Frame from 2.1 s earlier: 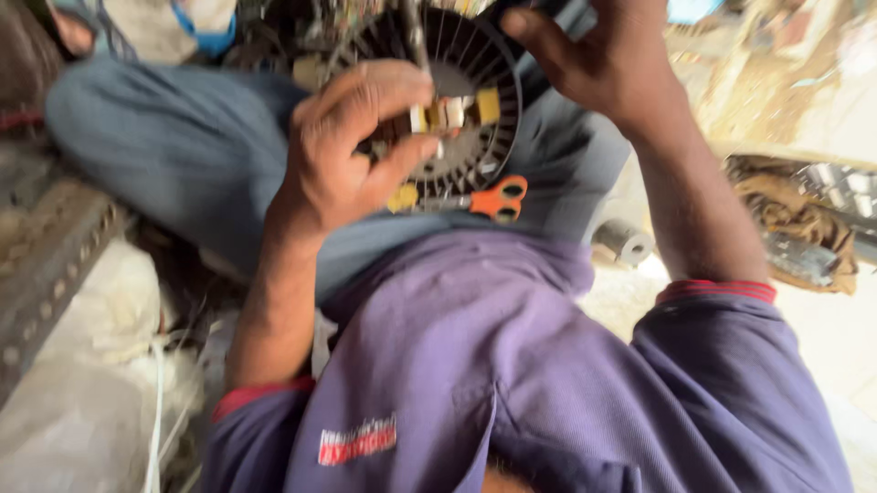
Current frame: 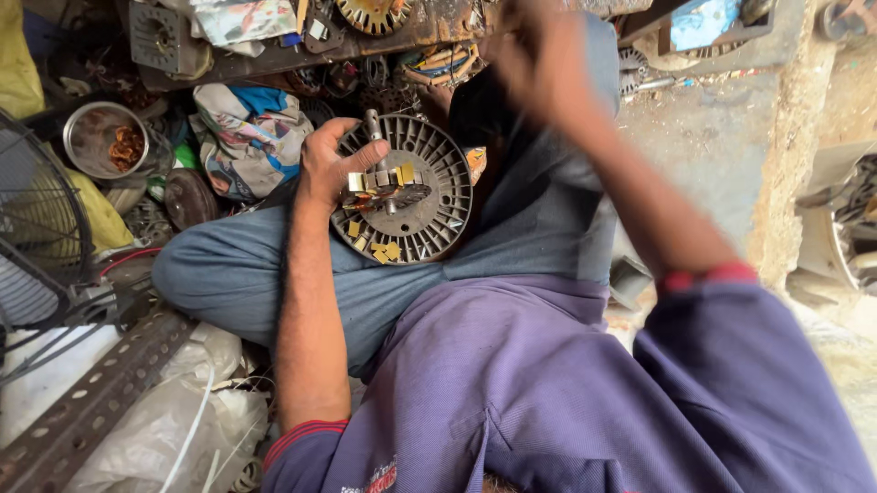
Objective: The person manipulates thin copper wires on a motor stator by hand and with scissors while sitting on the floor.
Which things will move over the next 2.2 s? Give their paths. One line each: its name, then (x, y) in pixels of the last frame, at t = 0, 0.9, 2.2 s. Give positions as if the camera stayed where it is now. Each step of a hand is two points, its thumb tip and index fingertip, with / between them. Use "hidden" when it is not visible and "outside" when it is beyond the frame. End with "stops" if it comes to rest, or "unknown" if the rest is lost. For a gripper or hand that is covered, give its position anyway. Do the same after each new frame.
motor stator with shaft and copper windings: (384, 188) (327, 123) (347, 187)
round ribbed dark wire spool: (401, 189) (404, 128) (436, 182)
left hand: (383, 147)/(366, 129) (321, 43)/(301, 16) (358, 143)/(354, 133)
right hand: (488, 46)/(505, 26) (471, 173)/(468, 82) (454, 248)/(459, 197)

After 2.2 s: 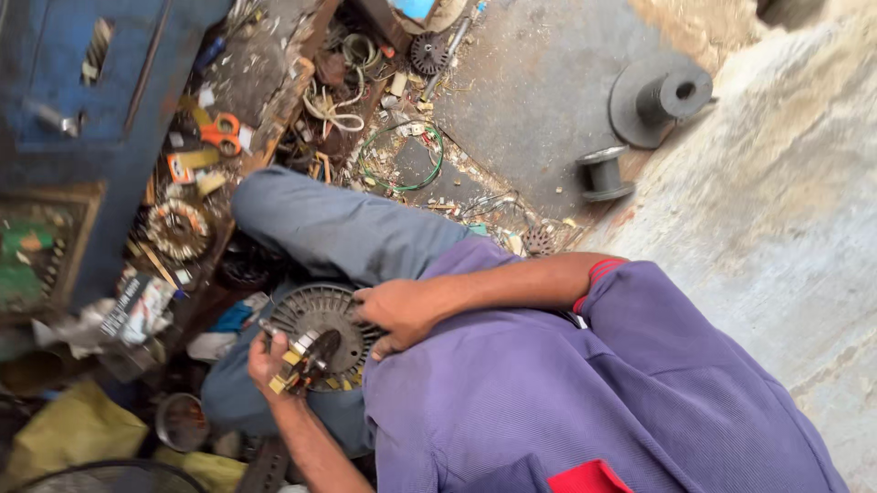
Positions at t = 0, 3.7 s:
motor stator with shaft and copper windings: (307, 362) (345, 340)
round ribbed dark wire spool: (321, 336) (341, 341)
left hand: (283, 332)/(279, 324) (325, 314)/(318, 322)

